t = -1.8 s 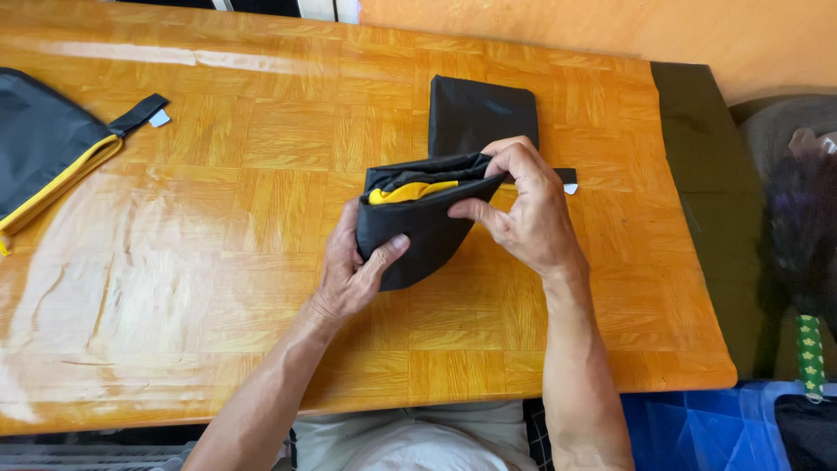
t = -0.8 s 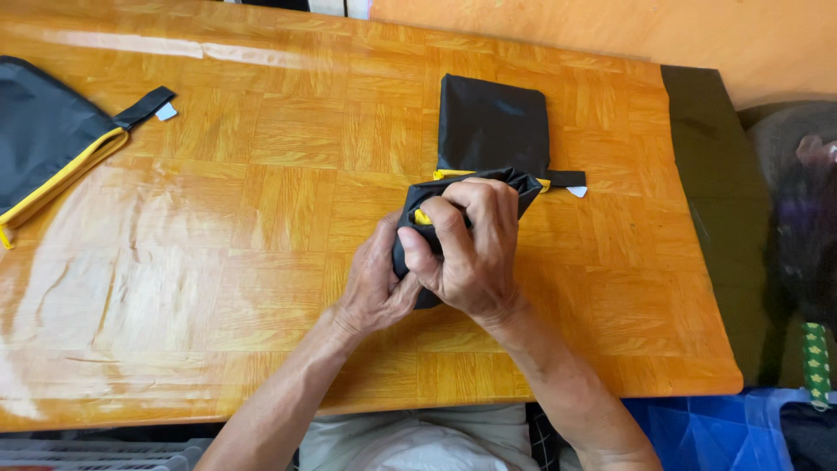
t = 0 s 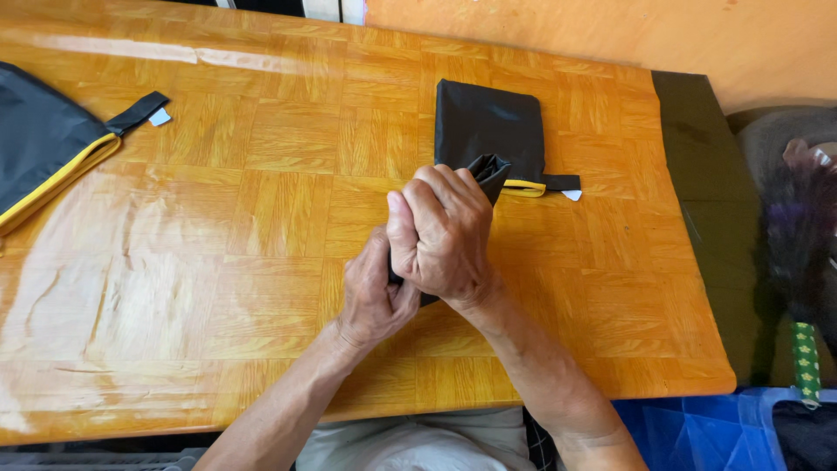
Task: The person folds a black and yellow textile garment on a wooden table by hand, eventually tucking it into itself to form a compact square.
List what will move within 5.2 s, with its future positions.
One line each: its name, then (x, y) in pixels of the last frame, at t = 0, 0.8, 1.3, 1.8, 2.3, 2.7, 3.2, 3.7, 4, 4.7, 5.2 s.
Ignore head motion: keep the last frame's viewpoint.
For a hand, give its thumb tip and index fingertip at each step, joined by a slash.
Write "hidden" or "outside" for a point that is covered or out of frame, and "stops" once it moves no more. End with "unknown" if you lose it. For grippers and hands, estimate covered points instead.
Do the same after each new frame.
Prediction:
folded black and yellow garment: (445, 225) (429, 231) (433, 232) (470, 240) (428, 186) (398, 186) (420, 205) (443, 235) (432, 249) (447, 252) (450, 251)
left hand: (418, 258)/(410, 242) (408, 214)/(395, 209) (410, 242)/(391, 228) (448, 275)/(430, 248) (421, 237)/(392, 207) (437, 241)/(421, 201) (421, 226)/(356, 148) (439, 236)/(402, 201) (403, 194)/(396, 204) (475, 313)/(428, 189) (469, 317)/(428, 193)
right hand: (394, 198)/(408, 217) (474, 155)/(472, 171) (491, 191)/(509, 175) (588, 190)/(533, 176) (505, 201)/(487, 179) (419, 195)/(420, 191) (460, 183)/(468, 156) (495, 159)/(492, 168) (466, 169)/(469, 190) (458, 168)/(469, 198) (472, 176)/(472, 191)

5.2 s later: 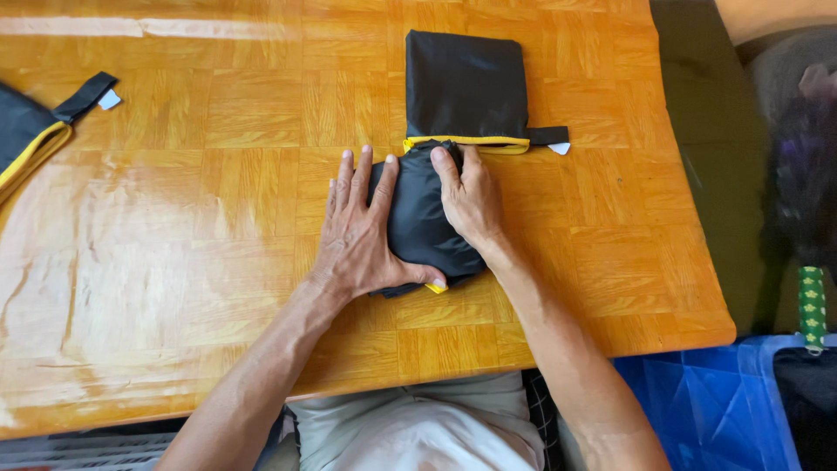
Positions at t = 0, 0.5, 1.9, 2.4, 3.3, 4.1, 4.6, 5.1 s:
folded black and yellow garment: (421, 220) (436, 228) (450, 217) (455, 210) (475, 223) (487, 209) (493, 194) (478, 153)
black pouch with yellow zipper: (467, 90) (467, 90) (467, 90) (467, 90) (467, 90) (456, 94) (464, 81) (441, 18)
left hand: (444, 287)/(393, 159) (471, 290)/(454, 189) (425, 184)/(363, 161) (468, 224)/(364, 133) (438, 139)/(428, 107) (422, 145)/(428, 137) (414, 147)/(412, 141) (411, 108)/(413, 102)
right hand: (437, 137)/(443, 153) (443, 155)/(444, 158) (505, 147)/(493, 169) (522, 148)/(505, 161) (505, 171)/(535, 144) (510, 163)/(509, 149) (514, 139)/(522, 118) (475, 98)/(508, 54)

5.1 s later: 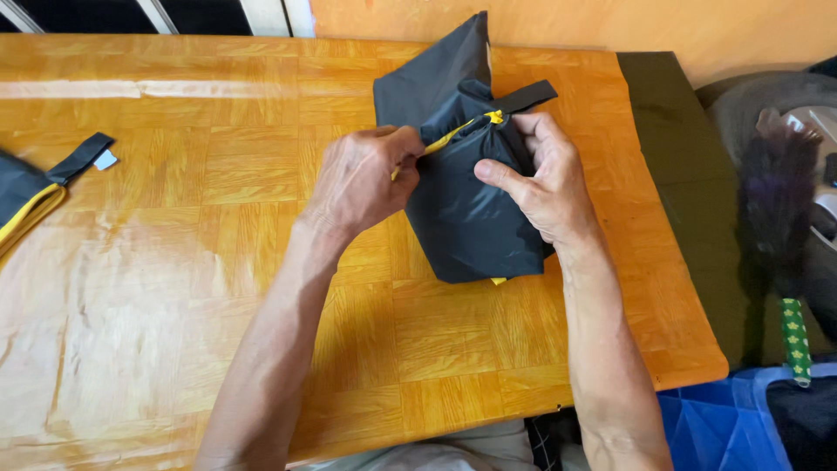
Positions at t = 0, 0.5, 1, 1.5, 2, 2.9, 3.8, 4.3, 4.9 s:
folded black and yellow garment: (476, 212) (477, 205) (475, 216) (455, 216) (444, 218) (448, 224) (434, 167) (434, 177) (434, 187)
black pouch with yellow zipper: (435, 89) (446, 74) (428, 100) (408, 92) (392, 94) (395, 93) (432, 50) (432, 63) (428, 72)
left hand: (409, 169)/(411, 164) (428, 158)/(426, 154) (433, 159)/(436, 152) (423, 135)/(419, 137) (401, 141)/(413, 136) (432, 149)/(433, 153) (418, 139)/(360, 85) (421, 155)/(352, 104) (431, 171)/(381, 127)
right hand: (472, 163)/(499, 122) (471, 156)/(501, 117) (457, 171)/(481, 125) (440, 171)/(453, 130) (428, 180)/(437, 135) (443, 164)/(456, 132) (471, 120)/(493, 107) (478, 120)/(498, 115) (481, 135)/(501, 136)

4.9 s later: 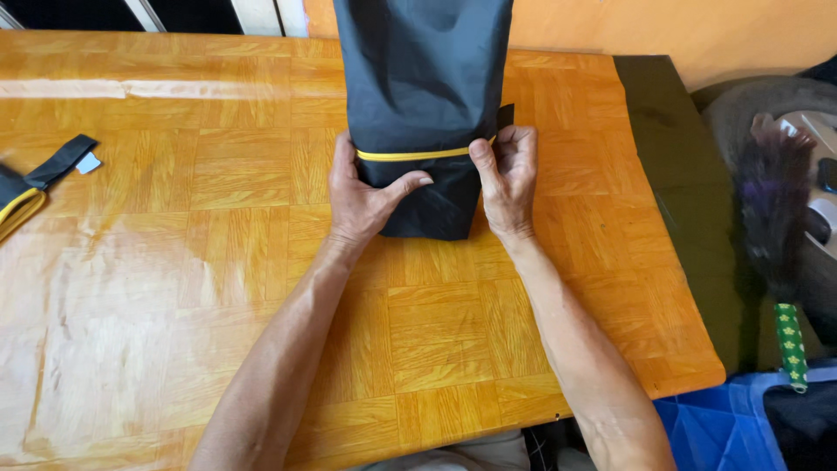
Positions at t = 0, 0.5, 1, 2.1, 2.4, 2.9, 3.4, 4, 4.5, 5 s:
black pouch with yellow zipper: (424, 76) (430, 89) (437, 103) (436, 112) (436, 117) (436, 118) (432, 121) (429, 135) (440, 135) (441, 141)
left hand: (426, 177)/(375, 132) (416, 163)/(366, 143) (429, 173)/(396, 131) (416, 224)/(393, 157) (421, 221)/(393, 161) (417, 220)/(394, 168) (409, 212)/(385, 166) (410, 195)/(377, 182) (407, 183)/(402, 157) (415, 196)/(386, 169)
right hand: (478, 141)/(498, 142) (476, 166)/(487, 155) (450, 191)/(476, 148) (442, 231)/(469, 161) (445, 219)/(472, 163) (460, 202)/(469, 170) (466, 212)/(467, 169) (467, 192)/(482, 189) (452, 198)/(463, 153) (450, 203)/(466, 174)

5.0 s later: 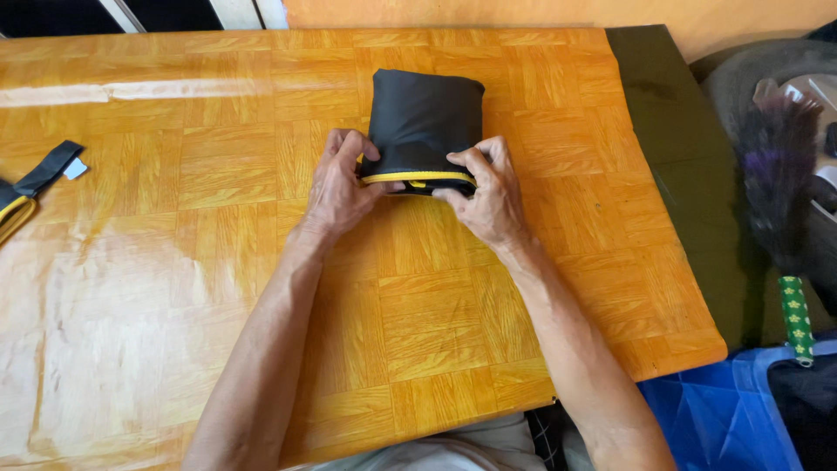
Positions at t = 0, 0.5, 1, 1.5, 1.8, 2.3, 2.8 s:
folded black and yellow garment: (421, 186) (421, 183) (422, 191) hidden hidden hidden (460, 217)
black pouch with yellow zipper: (424, 126) (426, 121) (424, 130) (463, 165) (466, 164) (465, 163) (464, 142)
left hand: (401, 183)/(370, 158) (406, 173)/(387, 163) (396, 183)/(378, 180) (434, 229)/(419, 215) (449, 223)/(417, 213) (459, 217)/(415, 179) (436, 148)/(442, 114)
right hand: (437, 189)/(451, 158) (441, 175)/(458, 172) (450, 179)/(463, 186) (446, 163)/(471, 126) (444, 158)/(470, 119) (429, 171)/(478, 113) (505, 137)/(447, 121)

